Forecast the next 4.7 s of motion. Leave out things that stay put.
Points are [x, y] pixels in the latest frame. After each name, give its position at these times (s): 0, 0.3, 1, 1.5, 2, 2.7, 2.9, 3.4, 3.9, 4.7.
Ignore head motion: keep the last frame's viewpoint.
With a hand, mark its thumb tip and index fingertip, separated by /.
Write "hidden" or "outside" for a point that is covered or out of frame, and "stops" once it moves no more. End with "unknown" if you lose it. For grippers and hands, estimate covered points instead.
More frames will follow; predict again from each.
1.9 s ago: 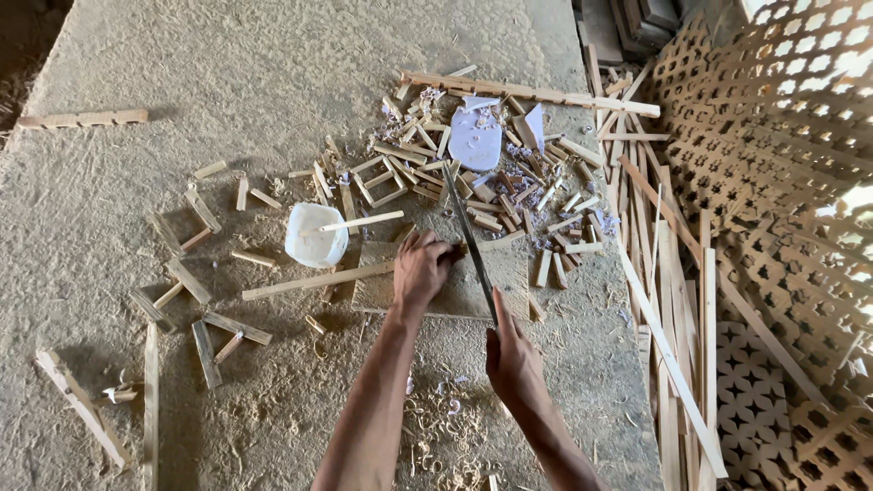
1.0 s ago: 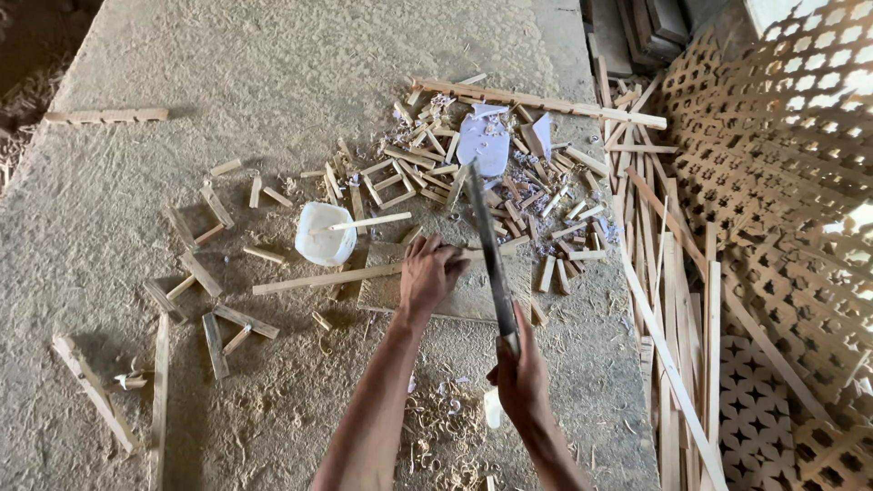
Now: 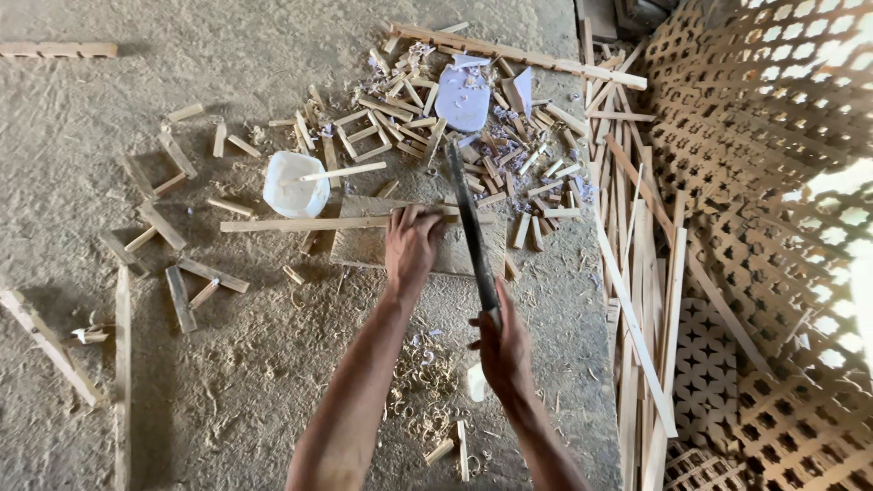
hand saw with pale handle: [482, 262] [467, 251] [464, 245] [468, 248] [470, 248] [470, 248] [475, 268] [468, 248] [486, 251] [465, 239]
right hand: [486, 314]/[501, 279] [473, 307]/[484, 269] [471, 300]/[473, 262] [477, 304]/[479, 267] [476, 304]/[481, 265] [473, 306]/[484, 266] [484, 329]/[488, 291] [478, 302]/[482, 264] [490, 308]/[504, 271] [474, 295]/[482, 259]

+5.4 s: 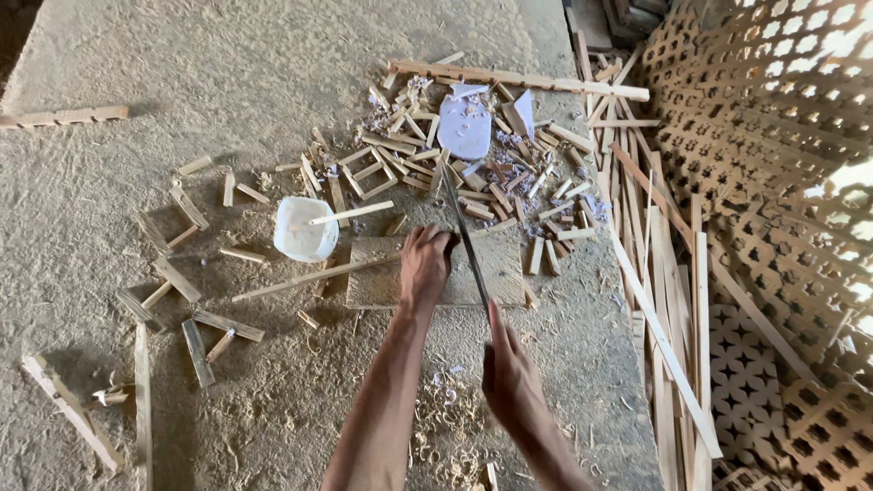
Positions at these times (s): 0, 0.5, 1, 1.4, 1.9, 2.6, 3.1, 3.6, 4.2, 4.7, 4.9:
hand saw with pale handle: [479, 280] [470, 252] [480, 282] [475, 273] [473, 260] [495, 326] [523, 331] [534, 311] [522, 306] [482, 283] [476, 281]
left hand: [455, 241]/[452, 235] [454, 241]/[452, 243] [453, 240]/[449, 238] [455, 245]/[450, 236] [459, 241]/[453, 245] [456, 243]/[452, 234] [461, 243]/[453, 245] [452, 249]/[454, 255] [450, 248]/[449, 231] [454, 249]/[449, 241] [455, 249]/[450, 240]
right hand: [494, 342]/[494, 300] [481, 315]/[479, 263] [494, 351]/[493, 310] [487, 336]/[488, 292] [479, 317]/[480, 270] [499, 397]/[511, 349] [532, 380]/[553, 306] [552, 370]/[573, 296] [539, 364]/[564, 316] [495, 335]/[508, 296] [485, 335]/[497, 294]

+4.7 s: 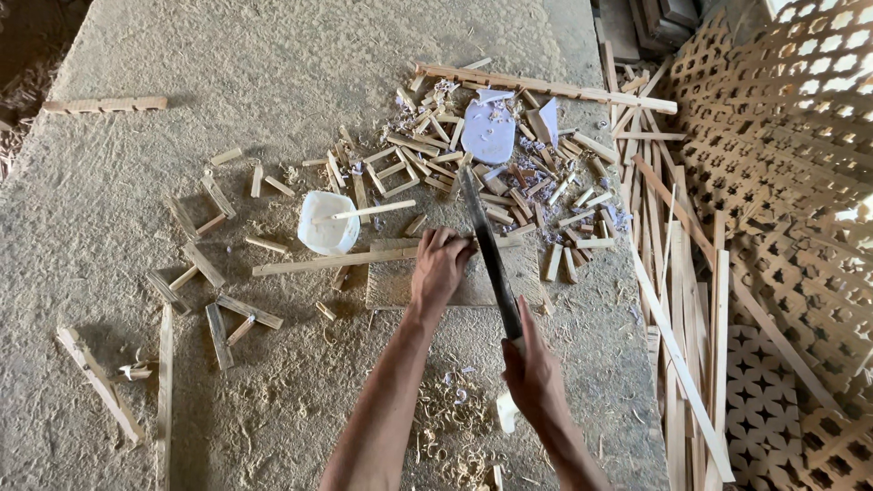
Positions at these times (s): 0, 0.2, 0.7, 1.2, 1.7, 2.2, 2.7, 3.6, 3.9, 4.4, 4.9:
hand saw with pale handle: [501, 286] [495, 284] [490, 271] [488, 268] [489, 265] [493, 288] [496, 278] [490, 267] [503, 304] [494, 271] [488, 252]
right hand: [511, 339]/[525, 301] [501, 338]/[515, 298] [496, 330]/[504, 290] [495, 329]/[502, 289] [493, 322]/[501, 282] [498, 344]/[504, 304] [495, 331]/[511, 294] [500, 326]/[504, 288] [513, 364]/[515, 322] [502, 335]/[502, 283] [504, 315]/[499, 264]

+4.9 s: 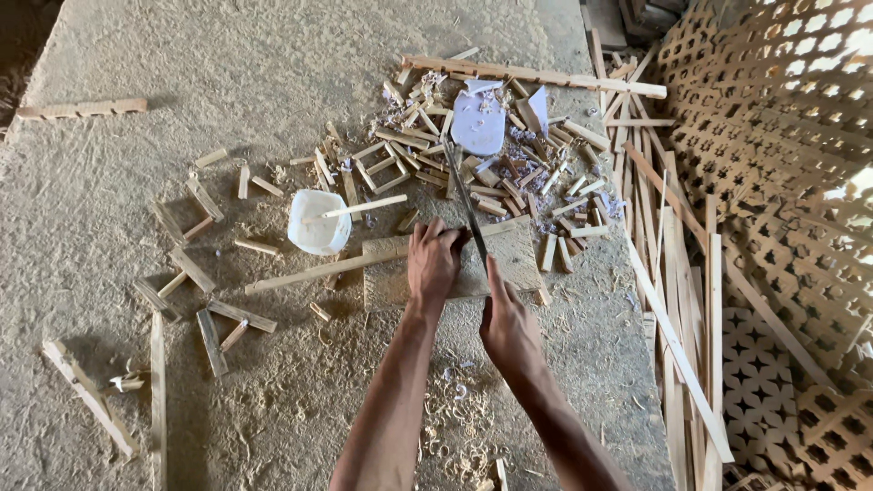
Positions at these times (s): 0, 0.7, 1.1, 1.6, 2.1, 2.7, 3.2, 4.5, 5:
hand saw with pale handle: [480, 244] [479, 236] [492, 277] [494, 282] [512, 330] [541, 309] [538, 314] [496, 292] [490, 276]
left hand: [466, 239]/[465, 231] [464, 240]/[464, 240] [471, 242]/[465, 238] [469, 241]/[462, 232] [472, 239]/[464, 233] [462, 238]/[466, 240] [474, 254]/[470, 251] [468, 237]/[459, 237] [468, 243]/[459, 237]
right hand: [498, 307]/[491, 255] [493, 299]/[489, 250] [506, 346]/[509, 302] [508, 354]/[507, 309] [513, 386]/[535, 337] [555, 371]/[581, 292] [557, 371]/[569, 321] [510, 357]/[509, 314] [505, 339]/[503, 299]

